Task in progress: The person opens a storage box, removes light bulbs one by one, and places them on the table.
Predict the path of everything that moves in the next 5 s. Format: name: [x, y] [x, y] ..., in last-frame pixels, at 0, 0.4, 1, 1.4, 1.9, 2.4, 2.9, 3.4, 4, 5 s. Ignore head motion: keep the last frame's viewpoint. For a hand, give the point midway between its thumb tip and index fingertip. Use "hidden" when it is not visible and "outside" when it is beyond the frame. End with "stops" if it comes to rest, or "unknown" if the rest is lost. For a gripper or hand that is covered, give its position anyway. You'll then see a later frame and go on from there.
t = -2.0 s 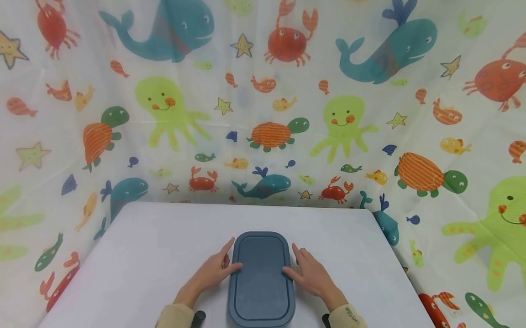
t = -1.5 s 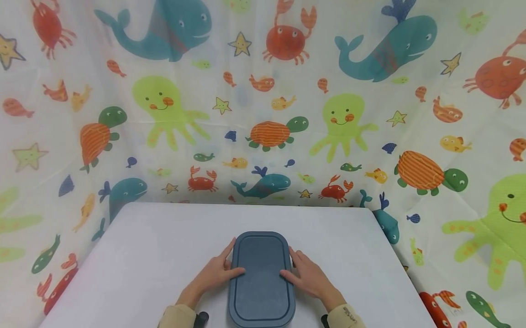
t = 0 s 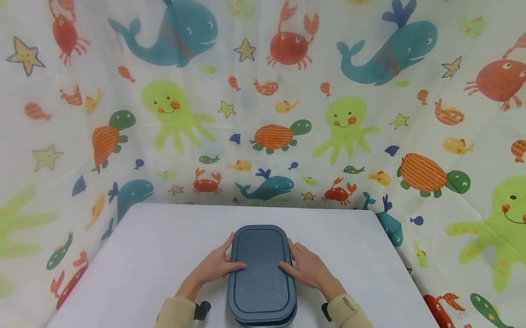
blue-gray box lid: [262, 271] [256, 265] [226, 262] [203, 265] [187, 275] [177, 284] [173, 292] [173, 295] [177, 295] [178, 294]
left hand: [234, 249] [229, 245] [199, 243] [180, 246] [162, 258] [152, 269] [146, 281] [146, 286] [148, 286] [174, 257]
right hand: [279, 252] [273, 246] [246, 243] [228, 247] [210, 256] [199, 270] [193, 284] [193, 289] [194, 290] [201, 268]

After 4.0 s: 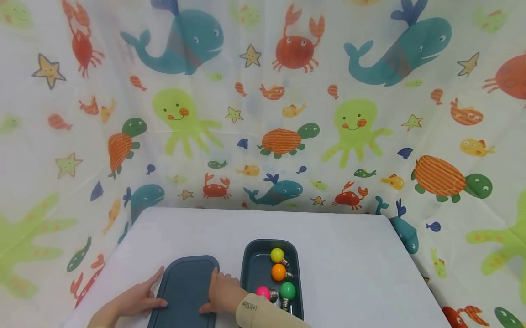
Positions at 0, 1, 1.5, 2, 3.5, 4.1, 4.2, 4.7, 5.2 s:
left hand: [158, 289] [182, 260] [195, 253] [210, 248] [244, 258] stops
right hand: [201, 294] [208, 272] [222, 260] [240, 252] [261, 269] [262, 280] [262, 282] [262, 295] [260, 296]

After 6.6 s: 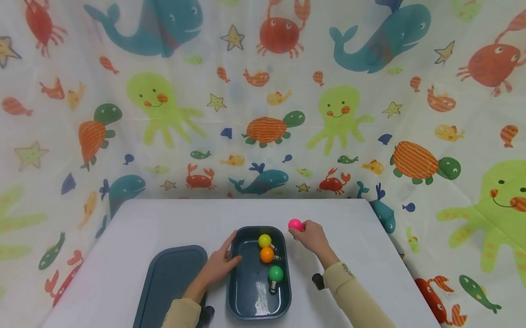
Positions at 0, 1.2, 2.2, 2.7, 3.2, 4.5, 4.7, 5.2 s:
pink light bulb: [296, 226] [302, 247] stops
orange light bulb: [268, 255] [268, 255] [268, 255] [269, 261] [269, 262] [318, 229] [320, 238] [318, 245]
right hand: [291, 233] [300, 251] [264, 254] [262, 262] [266, 261] [315, 234] [316, 244] [315, 250]

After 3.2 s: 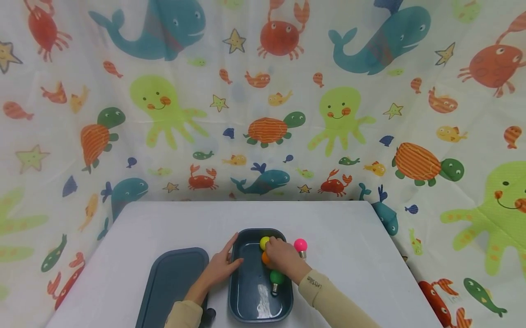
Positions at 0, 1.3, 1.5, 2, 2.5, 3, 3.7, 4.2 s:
orange light bulb: [266, 259] [316, 228] [317, 237] [316, 244] [316, 245] [316, 246] [329, 250] [329, 250]
right hand: [264, 258] [313, 234] [314, 244] [314, 249] [313, 250] [311, 245] [278, 232] [264, 243]

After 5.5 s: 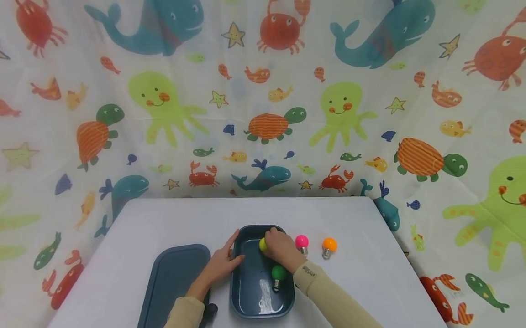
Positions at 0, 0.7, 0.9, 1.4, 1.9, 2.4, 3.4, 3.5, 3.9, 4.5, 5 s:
yellow light bulb: [265, 245] [271, 229] [276, 225] [315, 216] [344, 231] [343, 242] [349, 246] stops
right hand: [263, 247] [269, 232] [273, 229] [312, 221] [340, 239] [341, 247] [324, 229] [319, 226] [301, 221] [274, 235] [268, 246]

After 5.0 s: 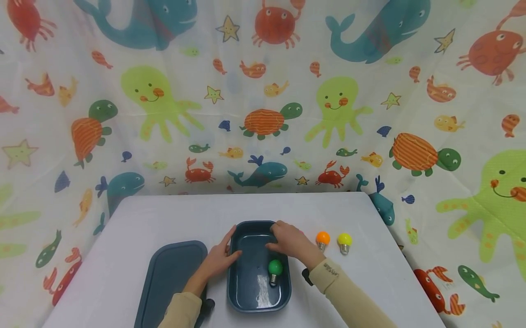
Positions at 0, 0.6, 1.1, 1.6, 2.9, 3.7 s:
green light bulb: [275, 270] [275, 270] [274, 272] [275, 274] [301, 236] [354, 237]
right hand: [264, 242] [263, 265] [267, 272] [266, 274] [294, 238] [345, 236]

